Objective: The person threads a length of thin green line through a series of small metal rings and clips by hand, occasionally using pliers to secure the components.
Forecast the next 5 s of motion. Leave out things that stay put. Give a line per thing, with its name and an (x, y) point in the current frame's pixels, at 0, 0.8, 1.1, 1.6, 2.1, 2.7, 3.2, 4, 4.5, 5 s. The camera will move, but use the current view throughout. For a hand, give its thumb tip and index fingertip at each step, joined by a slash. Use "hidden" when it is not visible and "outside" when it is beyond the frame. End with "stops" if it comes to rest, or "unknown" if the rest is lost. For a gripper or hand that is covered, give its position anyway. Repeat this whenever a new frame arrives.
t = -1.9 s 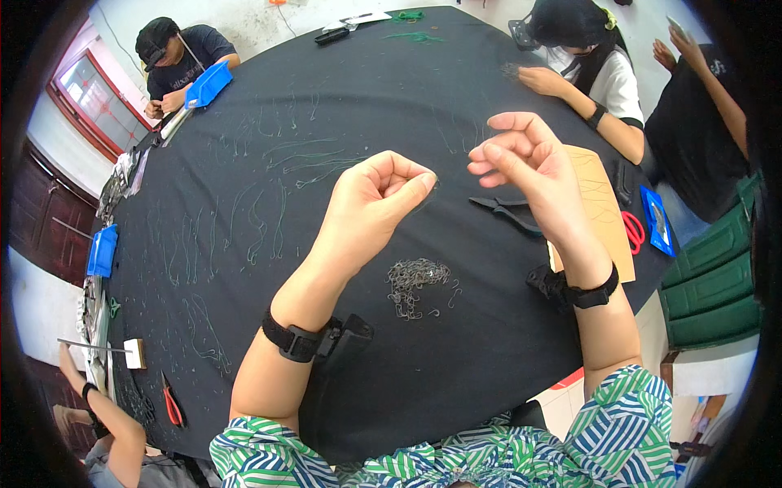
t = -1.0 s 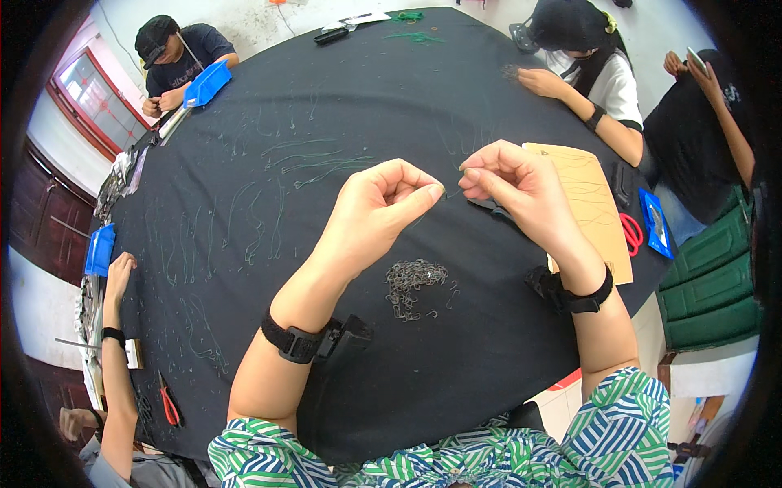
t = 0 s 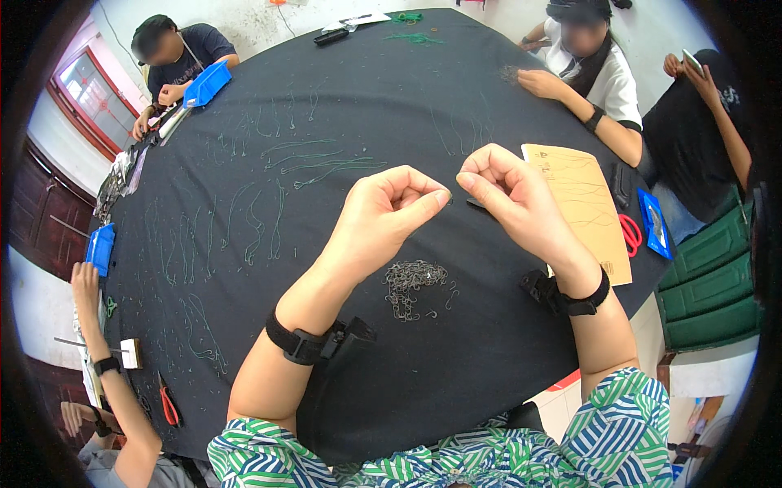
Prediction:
right hand: (463, 177)/(466, 182) (461, 189)/(469, 183) (459, 195)/(468, 188) (462, 201)/(469, 196) (464, 203)/(471, 199) (472, 188)/(477, 188) (468, 193)/(474, 191) (468, 196)/(474, 190) (469, 200)/(470, 196) (464, 202)/(470, 193)

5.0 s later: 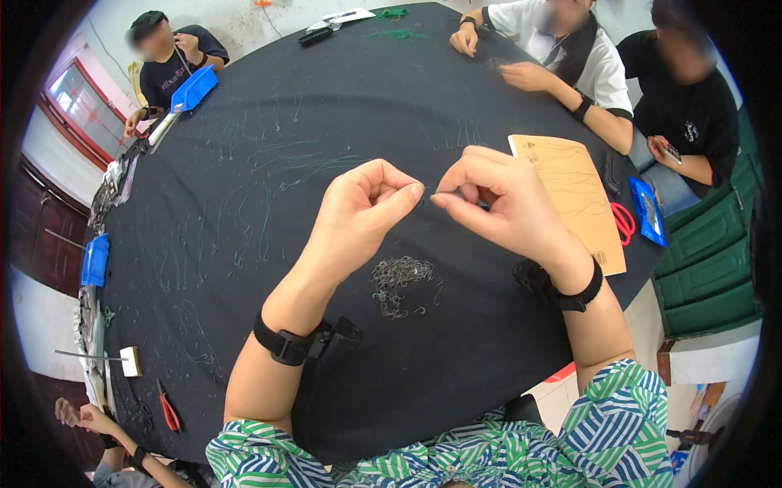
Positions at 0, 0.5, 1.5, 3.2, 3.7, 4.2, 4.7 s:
left hand: (419, 190)/(416, 195) (422, 193)/(419, 198) (417, 192)/(412, 197) (424, 191)/(416, 197) (409, 181)/(401, 187) (419, 197)/(409, 201) (410, 187)/(402, 189)
right hand: (447, 197)/(452, 187) (443, 199)/(447, 193) (442, 194)/(427, 179) (430, 189)/(429, 191) (427, 206)/(437, 205) (447, 190)/(453, 181) (419, 191)/(422, 199)

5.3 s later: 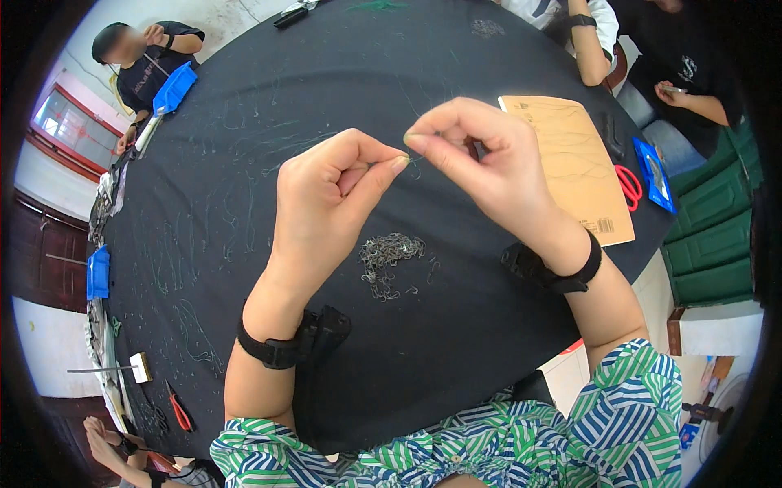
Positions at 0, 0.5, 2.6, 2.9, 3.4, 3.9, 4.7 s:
thin green line with metal hook: (409, 159) (396, 151) (397, 155) (403, 154) (407, 149) (408, 153) (390, 141)
left hand: (392, 166)/(383, 167) (381, 151)/(377, 152) (383, 154)/(377, 155) (392, 162)/(382, 160) (393, 158)/(381, 154) (395, 160)/(382, 160) (373, 129)/(376, 134)
right hand: (420, 145)/(421, 141) (399, 173)/(402, 177) (405, 187)/(418, 185) (421, 157)/(423, 151) (407, 161)/(413, 165) (426, 158)/(424, 148) (398, 179)/(403, 187)

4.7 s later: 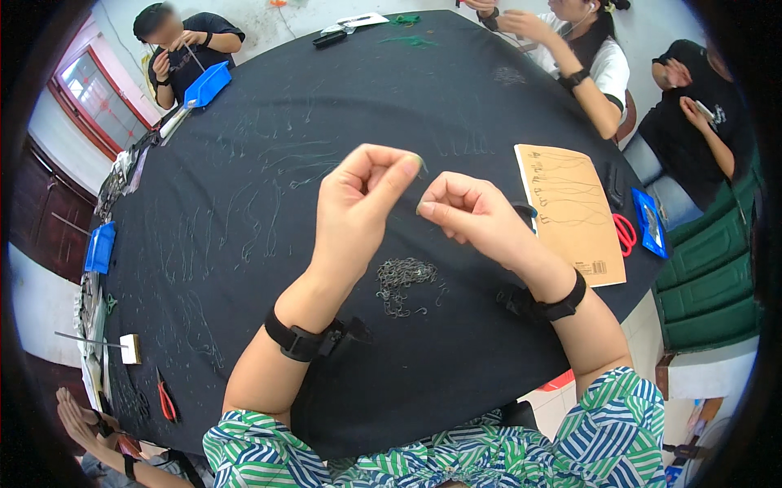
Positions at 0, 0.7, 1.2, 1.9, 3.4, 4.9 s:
thin green line with metal hook: (423, 174) (404, 200) (426, 176) (439, 181) (412, 151) (422, 124)
black and blue handled pliers: (520, 211) (520, 211) hidden hidden (454, 163) (550, 116)
left hand: (412, 162)/(413, 166) (394, 152)/(400, 156) (418, 166)/(420, 169) (423, 182)/(421, 183) (401, 159)/(398, 160) (372, 146)/(367, 150)
right hand: (424, 209)/(426, 216) (408, 277)/(405, 284) (433, 190)/(435, 179) (455, 193)/(455, 182) (482, 188)/(493, 180) (554, 130)/(562, 133)

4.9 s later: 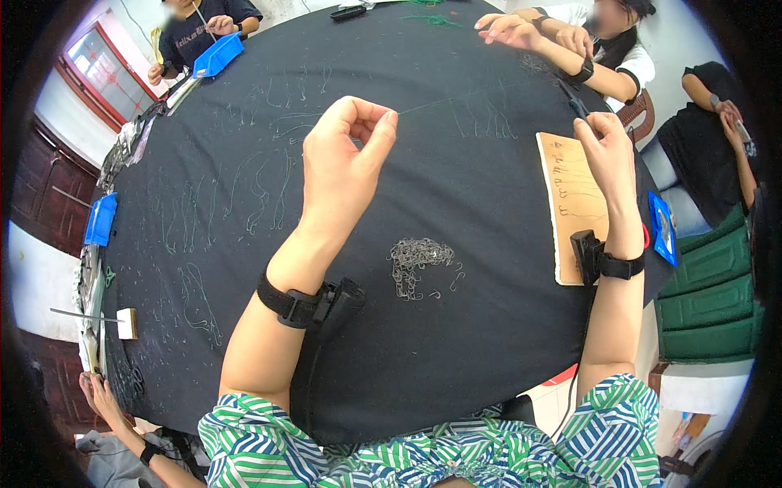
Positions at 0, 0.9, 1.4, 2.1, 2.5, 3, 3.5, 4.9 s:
thin green line with metal hook: (446, 101) (379, 156) (432, 146) (441, 137) (440, 139) (439, 137) (438, 138) (501, 121)
black and blue handled pliers: (578, 107) (512, 179) (503, 190) stops
left hand: (394, 118)/(388, 123) (358, 81)/(357, 88) (429, 137)/(426, 128) (422, 139)/(424, 130) (423, 138)/(427, 130) (422, 139)/(426, 129) (422, 139)/(424, 130) (435, 170)/(439, 177)
right hand: (579, 122)/(586, 126) (515, 201)/(531, 197) (482, 175)/(481, 139) (454, 136)/(451, 144) (453, 136)/(450, 143) (454, 134)/(451, 142) (450, 134)/(448, 139) (531, 65)/(517, 91)

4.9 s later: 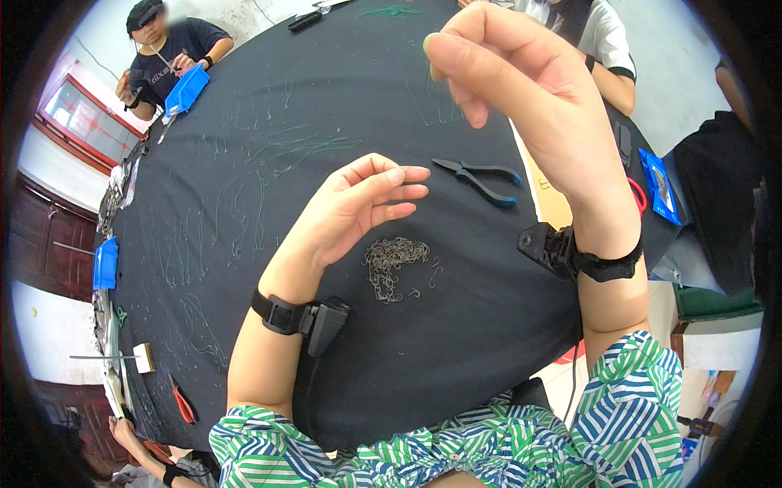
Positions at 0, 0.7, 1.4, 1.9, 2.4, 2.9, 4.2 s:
thin green line with metal hook: (422, 110) (433, 113) (386, 159) (382, 155) (385, 140) (383, 140) hidden
left hand: (394, 167)/(400, 173) (403, 181)/(402, 180) (375, 157)/(370, 158) (370, 158)/(370, 152) (381, 157)/(374, 132) (377, 152)/(367, 137) (400, 142)/(392, 136)
right hand: (438, 40)/(436, 73) (456, 32)/(458, 61) (403, 162)/(389, 142) (407, 151)/(403, 144) (397, 134)/(407, 129) (391, 133)/(402, 141) (459, 296)/(451, 292)

